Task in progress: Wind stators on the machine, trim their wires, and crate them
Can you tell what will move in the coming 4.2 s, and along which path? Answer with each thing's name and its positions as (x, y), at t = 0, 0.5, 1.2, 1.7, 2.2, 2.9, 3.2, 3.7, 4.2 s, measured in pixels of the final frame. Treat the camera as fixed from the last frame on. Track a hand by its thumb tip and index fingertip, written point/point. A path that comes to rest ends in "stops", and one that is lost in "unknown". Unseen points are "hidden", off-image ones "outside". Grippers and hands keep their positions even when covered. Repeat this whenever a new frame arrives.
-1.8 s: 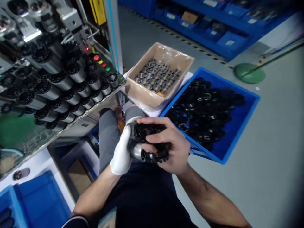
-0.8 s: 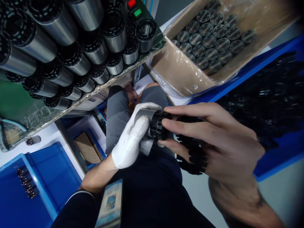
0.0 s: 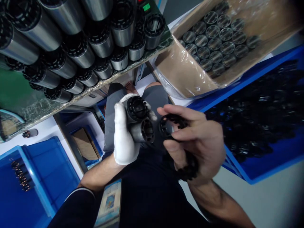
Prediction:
pair of steel stator cores: (139, 119) (142, 119) (139, 123) (145, 128) (150, 128) (149, 121) (155, 116) (154, 117) (153, 115)
handful of black plastic end caps: (180, 146) (167, 141) (184, 160) (167, 126) (160, 120) hidden hidden hidden hidden
black plastic end cap: hidden hidden hidden hidden hidden hidden hidden (233, 101) (164, 123)
left hand: (117, 96)/(139, 97) (125, 93)/(142, 94) (121, 106)/(127, 94) (139, 112)/(149, 119) (142, 113)/(153, 111) (159, 121)/(150, 109) (157, 100)/(148, 104) (147, 96)/(157, 107) (145, 91)/(155, 97)
right hand: (161, 140)/(169, 137) (151, 141)/(160, 125) (154, 155)/(151, 125) (168, 126)/(158, 121) (158, 128)/(158, 108) (167, 128)/(175, 109) (222, 103)/(228, 98) (221, 101)/(232, 99) (162, 138)/(172, 117)

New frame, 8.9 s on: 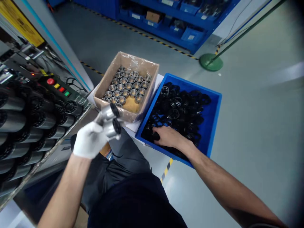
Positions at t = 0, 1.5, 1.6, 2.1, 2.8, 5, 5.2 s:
pair of steel stator cores: (111, 121) (101, 170) (100, 171) (92, 177) (88, 178) (77, 178) (93, 172)
handful of black plastic end caps: (156, 135) (107, 174) (109, 174) (97, 173) (98, 176) hidden hidden
left hand: (106, 121)/(116, 112) (110, 172)/(105, 152) (110, 178)/(106, 153) (79, 166)/(99, 153) (84, 173)/(99, 161) (69, 167)/(77, 155) (78, 160)/(98, 155)
right hand: (151, 138)/(152, 134) (103, 185)/(98, 177) (103, 188)/(97, 181) (96, 181)/(79, 166) (95, 185)/(81, 170) (92, 204)/(92, 175) (96, 180)/(97, 166)

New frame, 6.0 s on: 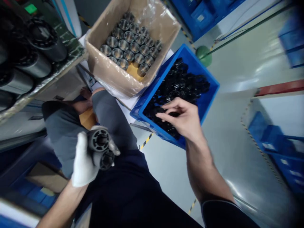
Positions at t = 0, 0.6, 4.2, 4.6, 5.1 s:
pair of steel stator cores: (101, 148) (86, 152) outside outside outside
handful of black plastic end caps: (166, 114) (98, 153) hidden hidden hidden
left hand: (84, 130)/(106, 132) (65, 140)/(88, 132) outside outside outside
right hand: (152, 114)/(161, 112) (92, 157)/(70, 145) unknown

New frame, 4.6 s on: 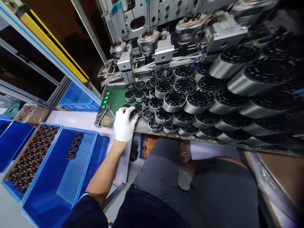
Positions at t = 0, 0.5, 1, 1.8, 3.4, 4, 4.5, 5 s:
pair of steel stator cores: hidden hidden hidden hidden outside outside (262, 221) (256, 219)
left hand: (135, 114)/(133, 107) (133, 107)/(133, 99) (218, 157)/(290, 153) unknown

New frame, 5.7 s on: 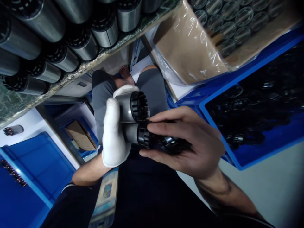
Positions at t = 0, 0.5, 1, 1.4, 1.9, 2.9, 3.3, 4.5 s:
pair of steel stator cores: (132, 119) (134, 117) (134, 111) (126, 125) (135, 121) (136, 129) (134, 120) hidden
handful of black plastic end caps: (169, 139) (163, 136) (168, 135) (164, 135) (163, 124) (167, 124) (181, 127) (144, 132)
left hand: (113, 90)/(137, 92) (122, 91)/(139, 92) (114, 90)/(138, 93) (96, 94)/(122, 87) (144, 117)/(138, 106) (130, 118)/(142, 109) (152, 129)/(143, 107) unknown
right hand: (140, 148)/(144, 129) (138, 140)/(142, 124) (140, 133)/(153, 134) (137, 150)/(152, 137) (140, 129)/(151, 121) (150, 119)/(146, 115) (161, 123)/(158, 120) (142, 139)/(146, 120)

